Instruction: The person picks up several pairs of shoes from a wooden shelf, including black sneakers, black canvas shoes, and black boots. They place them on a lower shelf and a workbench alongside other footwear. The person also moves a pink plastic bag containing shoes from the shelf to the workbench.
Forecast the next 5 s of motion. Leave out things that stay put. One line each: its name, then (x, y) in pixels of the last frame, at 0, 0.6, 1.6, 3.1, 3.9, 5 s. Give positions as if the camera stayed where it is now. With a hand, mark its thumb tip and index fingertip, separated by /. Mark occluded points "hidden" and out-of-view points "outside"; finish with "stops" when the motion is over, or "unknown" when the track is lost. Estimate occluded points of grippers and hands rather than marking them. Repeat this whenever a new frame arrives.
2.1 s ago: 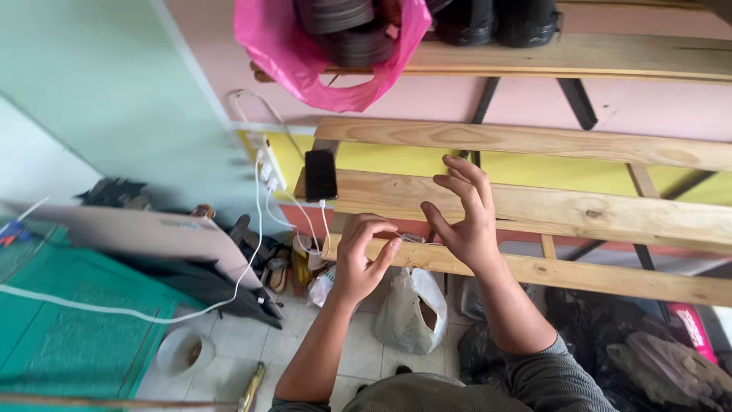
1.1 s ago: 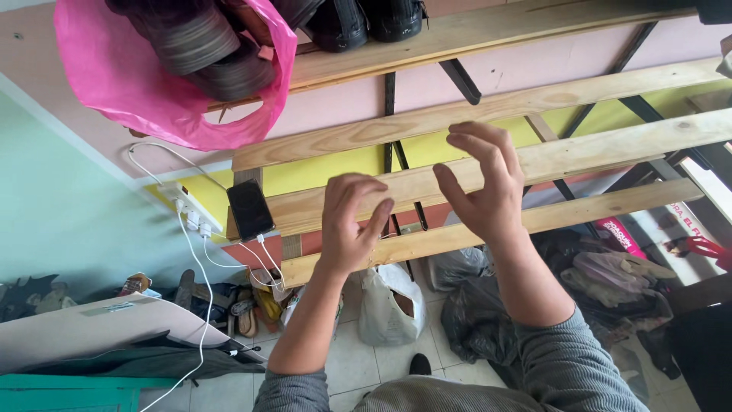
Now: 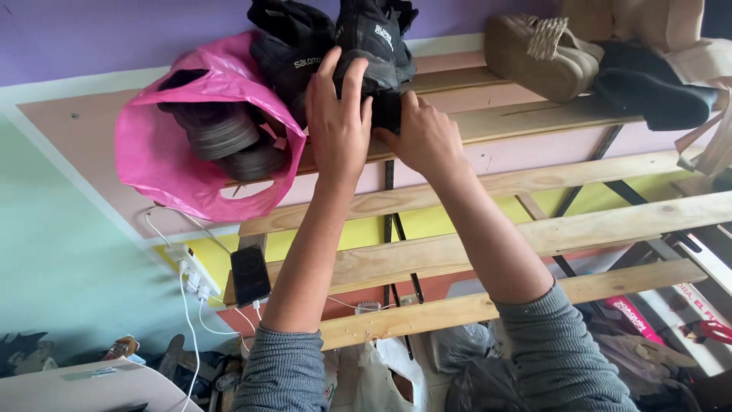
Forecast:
black Salomon sneaker with raised tongue: (373, 44) (374, 39) (382, 103) (423, 137) (403, 105) (431, 102)
black laceless canvas shoe: (387, 109) (387, 105) (493, 122) (526, 130) (457, 104) hidden
left hand: (363, 99)/(362, 63) (368, 89)/(361, 66) (371, 176)/(348, 183) (415, 171)/(426, 180) (406, 145)/(417, 144) (430, 195)/(403, 165)
right hand: (375, 129)/(407, 115) (376, 120)/(400, 100) (543, 136)/(558, 118) (560, 144)/(580, 141) (452, 135)/(476, 102) (456, 112)/(473, 60)

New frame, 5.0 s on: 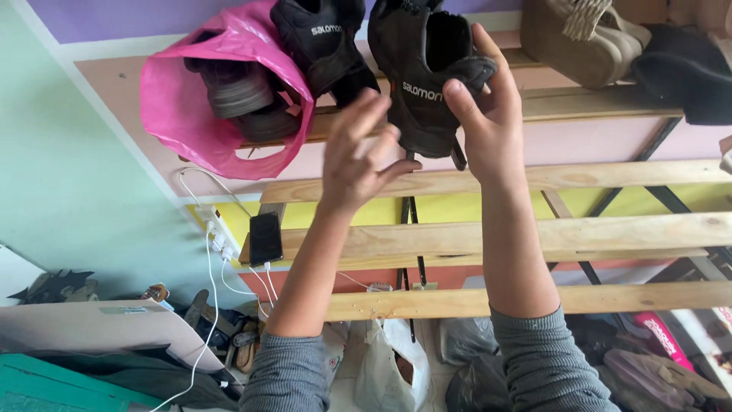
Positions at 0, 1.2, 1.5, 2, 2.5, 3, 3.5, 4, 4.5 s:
black Salomon sneaker with raised tongue: (428, 71) (425, 76) (423, 75) (448, 94) (429, 152) (436, 253) (644, 409) outside outside
black Salomon sneaker: (318, 37) (325, 34) (326, 32) (335, 62) (324, 110) (340, 177) (516, 270) outside outside
left hand: (423, 168)/(393, 133) (323, 60)/(291, 13) (327, 51)/outside (358, 99)/(317, 60) (362, 189)/(345, 171) (356, 304)/(331, 298) (482, 402)/(471, 392) outside outside
right hand: (450, 82)/(475, 29) (469, 106)/(472, 95) (469, 104)/(475, 91) (516, 135)/(523, 72) (464, 252)/(478, 237) (419, 404)/(449, 384) outside outside outside

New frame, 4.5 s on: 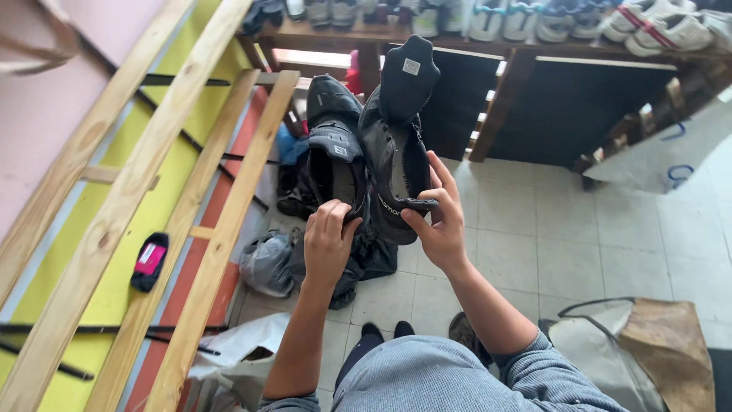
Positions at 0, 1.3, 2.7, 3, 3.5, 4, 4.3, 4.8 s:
black Salomon sneaker with raised tongue: (396, 149) (504, 103) (552, 9) (543, 1) (527, 1) (508, 16) stops
black Salomon sneaker: (335, 149) (442, 76) outside outside outside outside stops
left hand: (360, 216)/(348, 205) (432, 112)/(417, 95) (505, 3)/outside outside outside outside outside outside
right hand: (402, 210)/(416, 206) (536, 107)/(546, 90) outside outside outside outside outside outside

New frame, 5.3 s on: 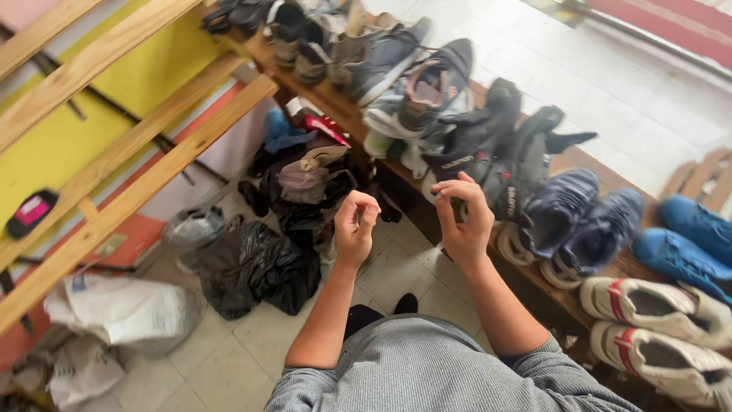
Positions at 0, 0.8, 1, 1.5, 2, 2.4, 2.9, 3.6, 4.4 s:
left hand: (375, 202)/(378, 213) (132, 355)/(158, 362) (86, 406)/(115, 406) outside outside outside outside outside outside
right hand: (439, 195)/(442, 195) (170, 312)/(166, 312) (120, 353)/(117, 353) (38, 409)/(36, 404) outside outside outside outside outside

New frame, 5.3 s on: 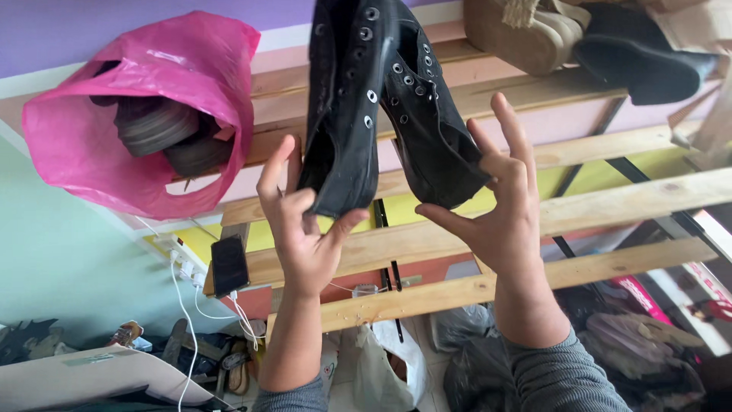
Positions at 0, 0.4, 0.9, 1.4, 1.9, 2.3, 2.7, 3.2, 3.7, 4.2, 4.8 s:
black laceless canvas shoe: (429, 120) (470, 257) (553, 332) outside outside outside outside outside outside outside outside
black laceless canvas shoe: (347, 103) (394, 219) (485, 314) outside outside outside outside outside outside outside outside
left hand: (359, 215)/(320, 203) (389, 351)/(343, 328) outside outside outside outside outside outside outside outside outside
right hand: (421, 211)/(474, 170) (444, 357)/(520, 336) outside outside outside outside outside outside outside outside outside

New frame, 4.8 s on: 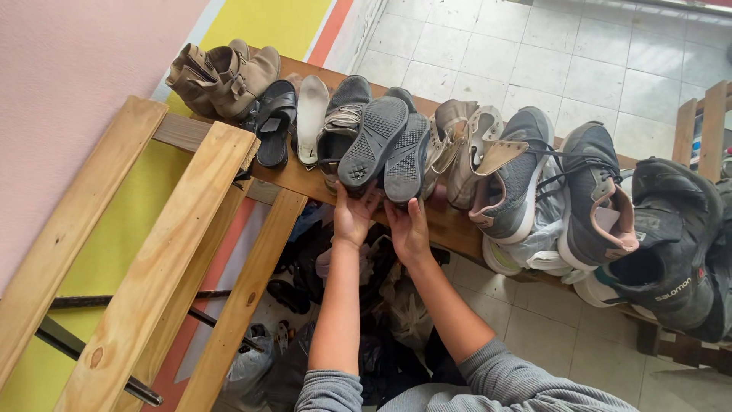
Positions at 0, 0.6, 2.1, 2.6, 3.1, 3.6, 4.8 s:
left hand: (337, 181)/(353, 169) (336, 209)/(344, 201) outside outside outside outside outside
right hand: (415, 195)/(412, 181) (394, 232)/(385, 237) outside outside outside outside outside

